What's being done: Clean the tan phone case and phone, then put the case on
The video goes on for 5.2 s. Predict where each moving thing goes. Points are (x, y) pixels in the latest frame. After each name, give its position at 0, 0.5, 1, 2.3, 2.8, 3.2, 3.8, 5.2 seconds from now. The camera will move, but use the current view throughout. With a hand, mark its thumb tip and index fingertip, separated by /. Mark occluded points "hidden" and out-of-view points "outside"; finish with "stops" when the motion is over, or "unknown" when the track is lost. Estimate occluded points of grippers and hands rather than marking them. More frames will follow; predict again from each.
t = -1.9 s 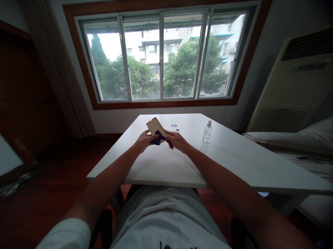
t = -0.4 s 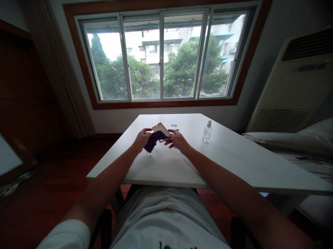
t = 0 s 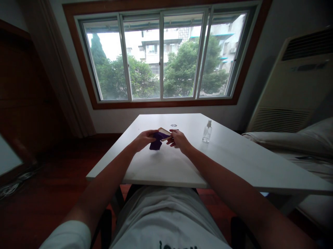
tan phone case: (164, 133) (164, 134) (163, 132) (158, 128) (158, 128) (156, 128) (151, 137) (154, 138)
purple cleaning cloth: (157, 139) (156, 136) (148, 138) (155, 137) (154, 135) (152, 134) (143, 129) (145, 132)
left hand: (157, 140)/(159, 132) (153, 132)/(153, 131) (148, 129)/(147, 133) (159, 134)/(158, 139) (155, 132)/(156, 138) (152, 129)/(153, 135) (142, 125)/(146, 129) (146, 129)/(148, 131)
right hand: (171, 134)/(169, 131) (172, 133)/(170, 131) (171, 133)/(169, 128) (163, 137)/(166, 127) (159, 143)/(157, 133) (159, 145)/(154, 139) (158, 149)/(153, 147) (160, 139)/(157, 133)

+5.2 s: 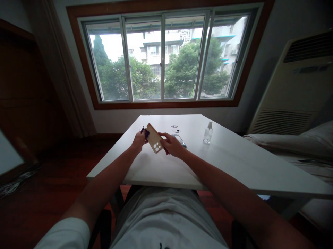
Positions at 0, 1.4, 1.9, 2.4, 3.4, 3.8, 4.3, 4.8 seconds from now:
tan phone case: (155, 138) (163, 133) (164, 137) (159, 149) (165, 143) (161, 138) (156, 146) (153, 137)
purple cleaning cloth: (145, 133) (150, 132) (154, 139) (154, 146) (157, 149) (156, 143) (151, 139) (147, 135)
left hand: (146, 130)/(149, 132) (150, 130)/(151, 131) (155, 136)/(156, 139) (160, 138)/(160, 142) (162, 139)/(162, 141) (155, 133)/(156, 137) (150, 129)/(151, 135) (143, 125)/(144, 131)
right hand: (161, 140)/(158, 134) (162, 135)/(162, 141) (164, 139)/(167, 145) (161, 148)/(165, 154) (166, 135)/(165, 139) (160, 139)/(163, 133) (157, 147)/(159, 132) (160, 140)/(160, 135)

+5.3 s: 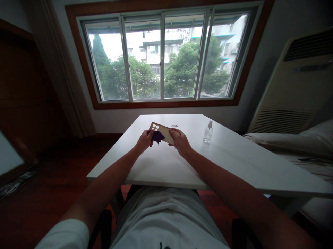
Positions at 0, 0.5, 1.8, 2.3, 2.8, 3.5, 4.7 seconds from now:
tan phone case: (162, 133) (163, 138) (167, 141) (165, 134) (169, 132) (168, 133) (158, 141)
purple cleaning cloth: (158, 137) (156, 140) (158, 146) (156, 143) (162, 138) (158, 140) (154, 140)
right hand: (170, 130)/(171, 129) (166, 134)/(166, 133) (170, 137)/(167, 136) (172, 126)/(169, 129) (168, 133)/(166, 132) (165, 135)/(164, 136) (156, 150)/(155, 148)

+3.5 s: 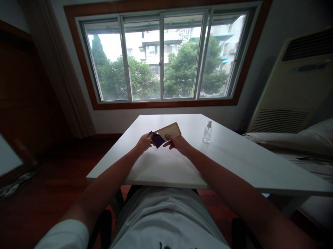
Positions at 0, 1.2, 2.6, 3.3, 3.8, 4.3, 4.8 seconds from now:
tan phone case: (167, 133) (157, 140) (165, 144) (161, 140) (163, 137) (159, 149) (157, 137)
purple cleaning cloth: (157, 140) (154, 140) (159, 143) (160, 142) (161, 140) (155, 142) (152, 134)
left hand: (154, 133)/(156, 138) (153, 131)/(154, 133) (155, 136)/(157, 135) (157, 136)/(157, 139) (157, 136)/(157, 139) (155, 134)/(155, 136) (147, 127)/(146, 129)
right hand: (165, 135)/(164, 136) (156, 150)/(155, 149) (166, 138)/(166, 137) (171, 127)/(168, 130) (168, 133)/(174, 123) (163, 143)/(162, 130) (162, 141)/(161, 137)

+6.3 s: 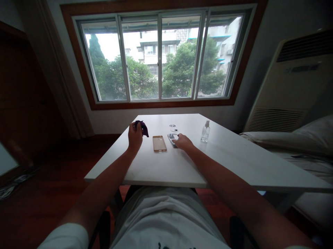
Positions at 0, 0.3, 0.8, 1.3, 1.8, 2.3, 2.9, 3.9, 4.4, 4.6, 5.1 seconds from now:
purple cleaning cloth: (142, 128) (144, 129) (148, 131) (148, 131) (149, 138) (152, 137) (153, 136) (158, 135) (162, 139) (161, 140) (161, 143)
black smartphone: (174, 140) (174, 139) (174, 137) (175, 132) (167, 128) (160, 136) (159, 140) (158, 137) (162, 139) (161, 140) (159, 142)
right hand: (172, 140)/(177, 137) (169, 143)/(177, 139) (172, 143)/(180, 135) (170, 136)/(178, 133) (163, 136)/(171, 130) (157, 145)/(163, 137) (155, 149)/(159, 140) (158, 142)/(157, 142) (161, 139)/(164, 138) (162, 140)/(165, 141) (166, 135)/(170, 133)

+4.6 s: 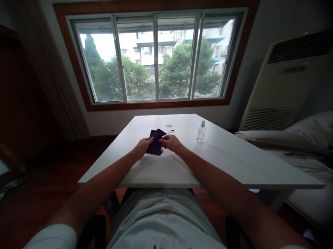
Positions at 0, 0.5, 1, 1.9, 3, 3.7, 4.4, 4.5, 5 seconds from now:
purple cleaning cloth: (157, 141) (157, 144) (169, 141) (162, 141) (162, 135) (162, 135) (158, 134) (159, 137) (158, 141)
black smartphone: (155, 142) (154, 144) (157, 151) (157, 148) (156, 133) (156, 136) (155, 133) (156, 133) (155, 137)
left hand: (155, 138)/(158, 141) (156, 139)/(158, 141) (161, 144)/(160, 148) (154, 133)/(162, 142) (144, 130)/(146, 131) (142, 129)/(144, 135) (149, 130)/(149, 134) (153, 133)/(154, 138) (151, 134)/(153, 139)
right hand: (158, 141)/(161, 142) (162, 136)/(166, 134) (174, 126)/(174, 128) (161, 134)/(163, 130) (164, 133)/(164, 130) (162, 134)/(162, 130) (160, 134)/(161, 130) (160, 136)/(162, 130) (159, 139)/(161, 133)

